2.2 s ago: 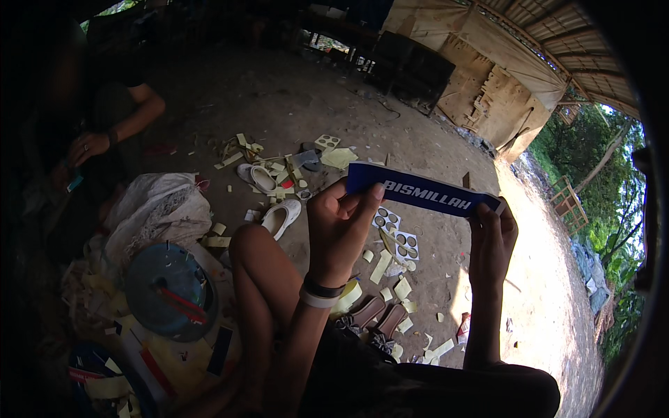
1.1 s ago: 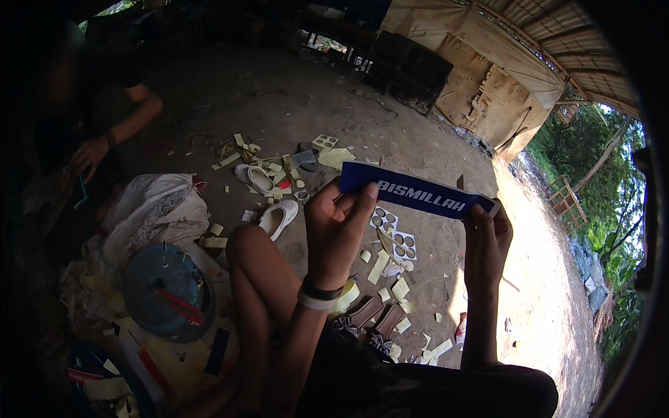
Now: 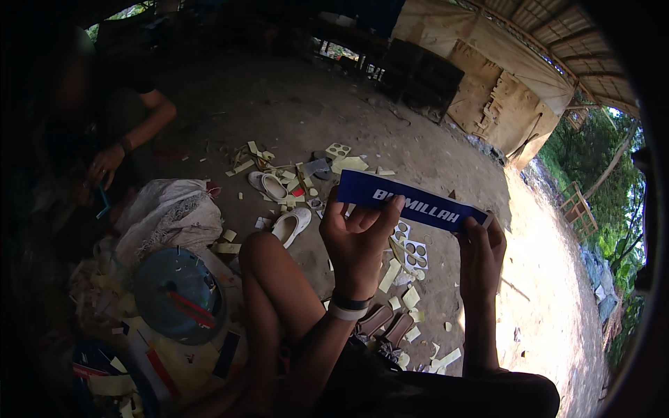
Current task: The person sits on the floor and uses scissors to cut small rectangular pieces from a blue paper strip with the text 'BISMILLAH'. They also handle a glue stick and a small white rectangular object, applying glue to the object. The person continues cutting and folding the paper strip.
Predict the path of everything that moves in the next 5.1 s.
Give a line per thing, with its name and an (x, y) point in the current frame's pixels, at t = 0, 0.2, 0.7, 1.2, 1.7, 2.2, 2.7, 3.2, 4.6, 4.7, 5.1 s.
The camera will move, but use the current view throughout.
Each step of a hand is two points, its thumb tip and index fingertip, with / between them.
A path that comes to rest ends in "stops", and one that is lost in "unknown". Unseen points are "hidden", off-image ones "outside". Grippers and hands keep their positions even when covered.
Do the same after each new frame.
blue BISMILLAH paper strip: (415, 204) (406, 201) (388, 201) (367, 217) (360, 220) (348, 218) (336, 218) (330, 219) (190, 282) (167, 313) (181, 408)
left hand: (398, 200)/(373, 185) (388, 196)/(362, 181) (392, 206)/(338, 176) (404, 215)/(348, 184) (389, 212)/(359, 185) (370, 214)/(347, 189) (361, 217)/(331, 191) (354, 216)/(333, 207) (202, 271)/(187, 270) (174, 304)/(163, 302) (175, 405)/(176, 399)
right hand: (472, 219)/(467, 219) (466, 219)/(459, 216) (448, 219)/(441, 215) (431, 219)/(428, 222) (424, 220)/(420, 221) (410, 223)/(407, 223) (404, 227)/(398, 225) (400, 235)/(393, 231) (280, 255)/(285, 211) (237, 304)/(226, 257) (187, 370)/(184, 362)

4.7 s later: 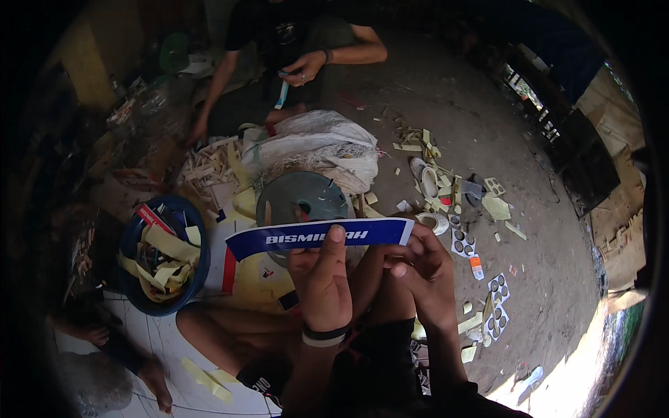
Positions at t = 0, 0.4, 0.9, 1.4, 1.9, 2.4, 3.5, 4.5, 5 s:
blue BISMILLAH paper strip: (319, 234) (247, 315) (246, 309) (247, 307) (238, 300) (250, 301) (258, 303) stops
left hand: (334, 232)/(322, 223) (247, 311)/(252, 306) (250, 307)/(247, 301) (258, 298)/(246, 293) (241, 302)/(233, 296) (256, 300)/(245, 292) (266, 299)/(253, 291) (268, 301)/(257, 291) (252, 309)/(248, 304)
right hand: (388, 268)/(399, 222) (287, 290)/(288, 280) (281, 286)/(283, 276) (277, 280)/(278, 271) (272, 300)/(275, 288) (275, 295)/(277, 295) (287, 296)/(291, 293) (262, 309)/(288, 254) (272, 283)/(283, 252)

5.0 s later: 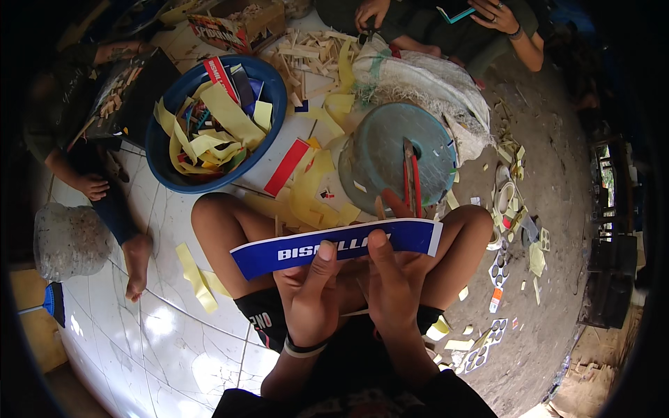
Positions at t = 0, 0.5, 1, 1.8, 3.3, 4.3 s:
blue BISMILLAH paper strip: (336, 243) (321, 246) (313, 243) (338, 244) (354, 241) (361, 233)
left hand: (326, 249)/(322, 240) (310, 244)/(309, 246) (298, 244)/(301, 242) (323, 247)/(321, 242) (294, 236)/(326, 235) (318, 246)/(309, 233)
right hand: (375, 232)/(393, 194) (396, 228)/(388, 197) (416, 215)/(420, 196) (354, 255)/(363, 239) (378, 248)/(373, 237) (361, 242)/(365, 239)

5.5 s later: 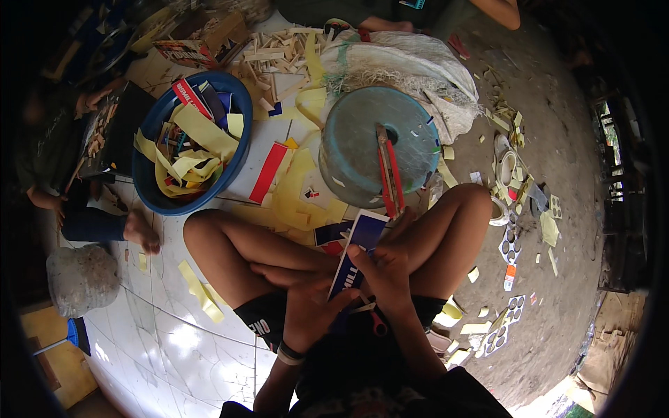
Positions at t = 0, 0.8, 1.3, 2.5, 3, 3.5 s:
blue BISMILLAH paper strip: (354, 258) (365, 263) (366, 261) (376, 236) (356, 225) (348, 134)
left hand: (357, 293)/(352, 287) (360, 300)/(356, 299) (369, 299)/(364, 296) (369, 265)/(359, 261) (347, 245)/(343, 228) (327, 149)/(345, 128)
right hand: (349, 250)/(344, 251) (375, 238)/(359, 254) (366, 255)/(355, 255) (376, 231)/(370, 235) (366, 217)/(356, 219) (397, 192)/(408, 168)

